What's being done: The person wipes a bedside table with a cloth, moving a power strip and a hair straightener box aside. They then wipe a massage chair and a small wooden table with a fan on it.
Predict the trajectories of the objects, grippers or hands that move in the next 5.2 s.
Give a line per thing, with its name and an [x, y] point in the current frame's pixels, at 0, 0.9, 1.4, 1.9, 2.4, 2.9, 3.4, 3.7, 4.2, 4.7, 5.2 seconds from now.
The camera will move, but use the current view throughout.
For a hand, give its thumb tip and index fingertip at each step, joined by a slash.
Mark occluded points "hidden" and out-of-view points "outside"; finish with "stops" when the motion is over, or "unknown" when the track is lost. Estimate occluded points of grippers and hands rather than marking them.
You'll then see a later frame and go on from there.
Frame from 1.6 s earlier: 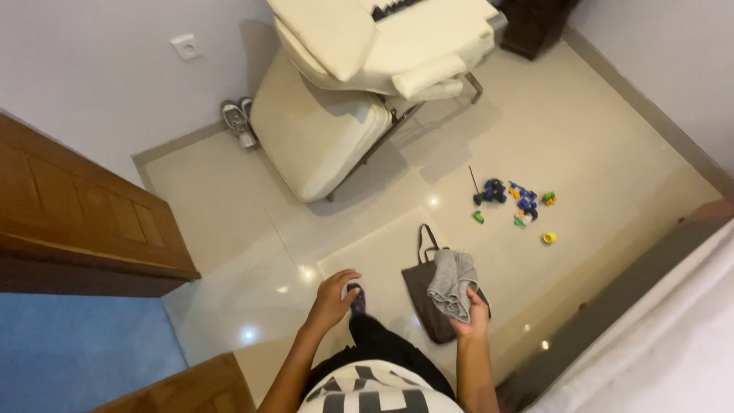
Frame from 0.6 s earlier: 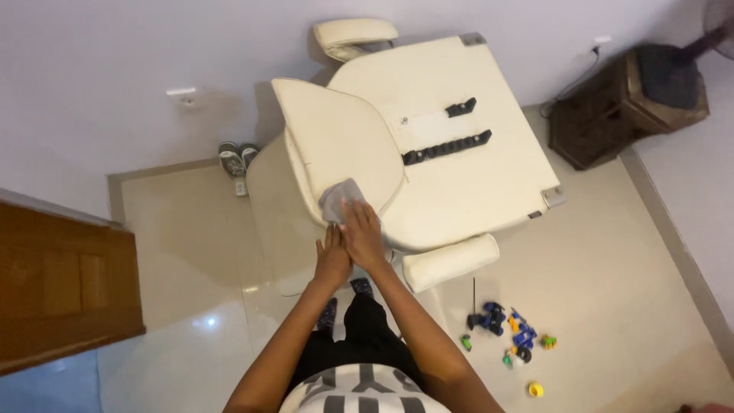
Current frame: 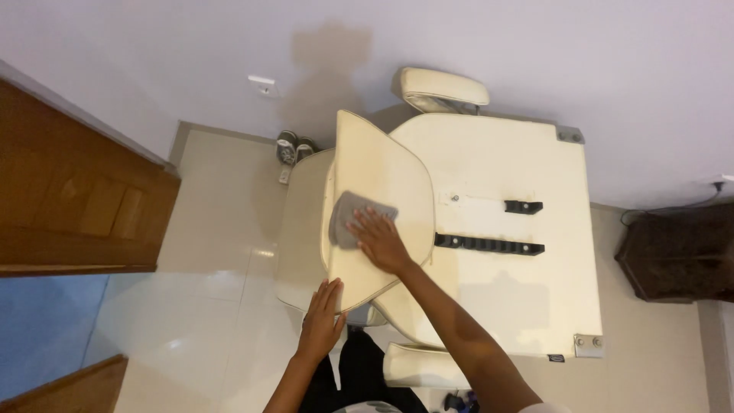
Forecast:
gray cleaning cloth: [358, 220] [364, 249] [331, 239] [392, 223] [487, 290] [510, 293] [466, 281] [551, 286] [552, 296] [553, 306] [518, 301]
left hand: [345, 314]/[339, 284] [345, 298]/[348, 286] [326, 318]/[333, 300] [313, 297]/[326, 276] [363, 301]/[370, 271] [367, 291]/[386, 265] [423, 318]/[422, 283] [427, 318]/[419, 285] [418, 325]/[417, 299] [432, 310]/[428, 279] [433, 317]/[428, 281]
right hand: [358, 242]/[348, 222] [365, 259]/[361, 246] [333, 253]/[331, 235] [372, 234]/[381, 213] [462, 289]/[484, 278] [488, 295]/[509, 281] [457, 296]/[458, 274] [519, 281]/[547, 270] [495, 280]/[495, 262] [527, 314]/[537, 293] [503, 313]/[511, 289]

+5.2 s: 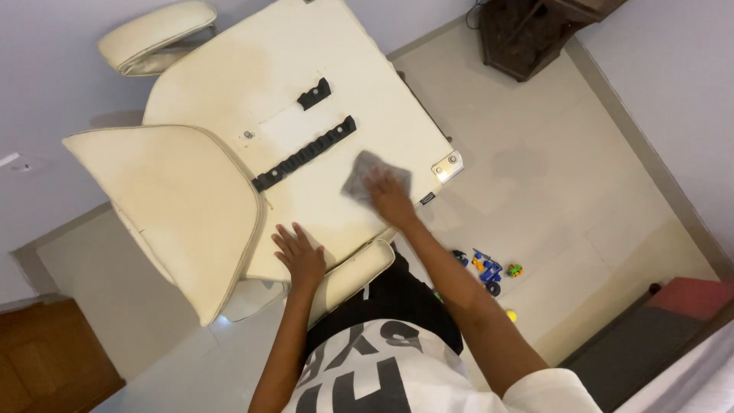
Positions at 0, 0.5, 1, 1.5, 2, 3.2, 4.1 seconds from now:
gray cleaning cloth: [376, 181] [395, 175] [342, 76] [357, 57] [328, 46] [262, 29] [282, 147]
left hand: [321, 248]/[293, 224] [360, 222]/[331, 202] [373, 200]/[350, 185] [380, 168]/[356, 154] [369, 171]/[356, 156] [308, 194]/[286, 180] [303, 198]/[290, 181]
right hand: [373, 200]/[363, 177] [402, 185]/[380, 180] [357, 99]/[331, 89] [360, 81]/[347, 61] [332, 65]/[316, 54] [258, 47]/[247, 23] [295, 154]/[273, 162]

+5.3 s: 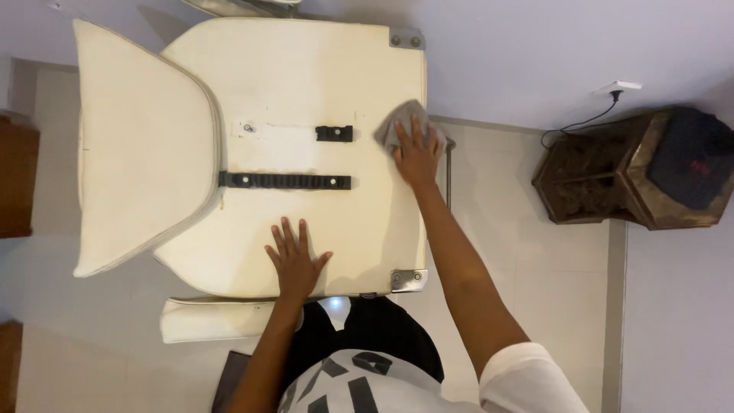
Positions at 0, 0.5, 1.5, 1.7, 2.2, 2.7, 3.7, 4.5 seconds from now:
gray cleaning cloth: [408, 132] [410, 214] [359, 233] [265, 221] [257, 319] [224, 334] [409, 276] [233, 312]
left hand: [332, 253]/[303, 222] [370, 260]/[365, 231] [261, 274]/[261, 251] [214, 283]/[214, 259] [157, 304]/[166, 285] [153, 314]/[158, 297] [285, 281]/[261, 258] [206, 315]/[201, 292]
right hand: [396, 152]/[395, 125] [406, 231]/[409, 205] [344, 252]/[344, 223] [260, 246]/[244, 222] [264, 330]/[242, 332] [225, 343]/[205, 345] [405, 289]/[403, 268] [254, 312]/[223, 315]

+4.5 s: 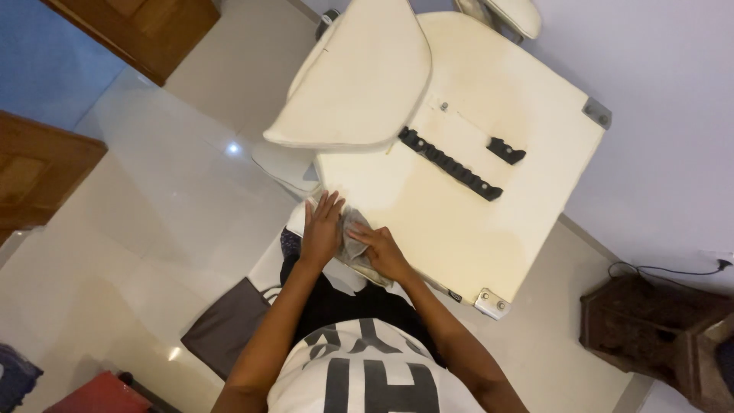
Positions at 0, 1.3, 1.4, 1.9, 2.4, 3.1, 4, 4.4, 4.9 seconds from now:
gray cleaning cloth: [354, 233] [338, 120] [368, 125] [352, 34] [374, 99] [405, 59] outside [444, 62] [330, 138]
left hand: [336, 221]/[343, 201] [272, 150]/[291, 137] [270, 144]/[290, 135] [220, 12]/outside [262, 21]/[288, 23] outside outside outside outside
right hand: [368, 243]/[348, 230] [318, 133]/[323, 106] [341, 131]/[357, 110] [335, 44]/[347, 17] [356, 85]/[381, 83] [391, 53]/[414, 42] outside [427, 55]/[450, 49] [333, 118]/[344, 135]

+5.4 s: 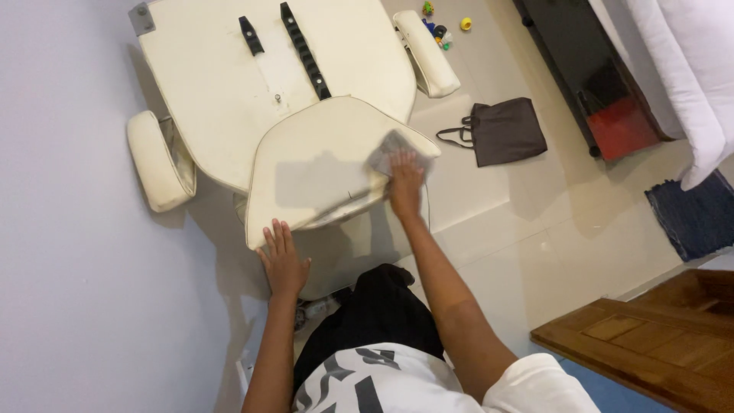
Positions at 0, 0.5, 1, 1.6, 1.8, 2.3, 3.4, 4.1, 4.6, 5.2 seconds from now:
gray cleaning cloth: [398, 156] [337, 203] [364, 190] [366, 188] [383, 186] [406, 156] [322, 222] [274, 220] [340, 281] [360, 255]
left hand: [307, 259]/[282, 222] [317, 253]/[290, 229] [371, 235]/[346, 213] [359, 223]/[345, 218] [355, 234]/[344, 227] [384, 256]/[367, 248] [376, 258]/[361, 255] [369, 264]/[350, 272] [349, 290]/[338, 299] [351, 280]/[336, 279]
right hand: [386, 181]/[380, 156] [348, 215]/[323, 215] [375, 202]/[355, 201] [373, 200]/[353, 196] [385, 202]/[372, 201] [393, 179]/[398, 162] [331, 238]/[317, 234] [278, 242]/[267, 240] [354, 280]/[343, 286] [364, 259]/[353, 262]

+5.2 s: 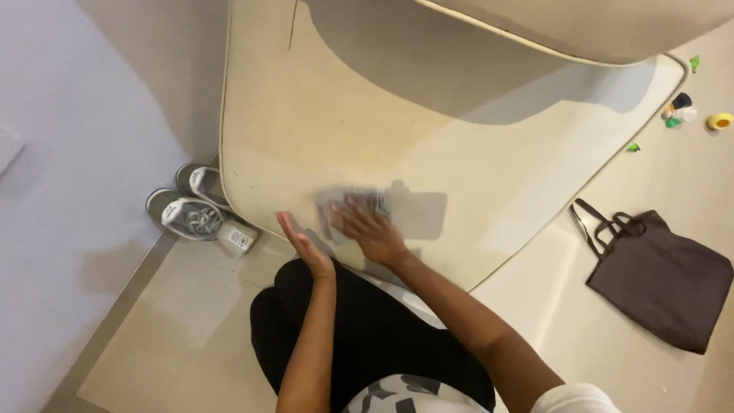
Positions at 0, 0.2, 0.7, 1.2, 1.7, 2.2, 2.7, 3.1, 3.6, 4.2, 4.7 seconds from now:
gray cleaning cloth: [351, 213] [397, 249] [420, 230] [609, 95] [588, 100] [360, 167] [299, 103] outside [365, 223] [413, 243] [644, 87]
left hand: [301, 234]/[286, 213] [327, 229]/[300, 205] [374, 220]/[358, 192] [383, 219]/[355, 193] [382, 218]/[358, 190] [342, 220]/[321, 199] [346, 227]/[326, 203] [337, 231]/[316, 207] [328, 231]/[300, 211] [365, 214]/[345, 185] [408, 221]/[386, 188]
right hand: [350, 228]/[330, 211] [397, 263]/[379, 250] [416, 239]/[399, 222] [543, 122]/[579, 84] [517, 134]/[550, 93] [368, 191]/[336, 169] [310, 135]/[283, 111] [292, 0]/outside [384, 239]/[355, 227] [413, 253]/[395, 238] [585, 113]/[634, 82]

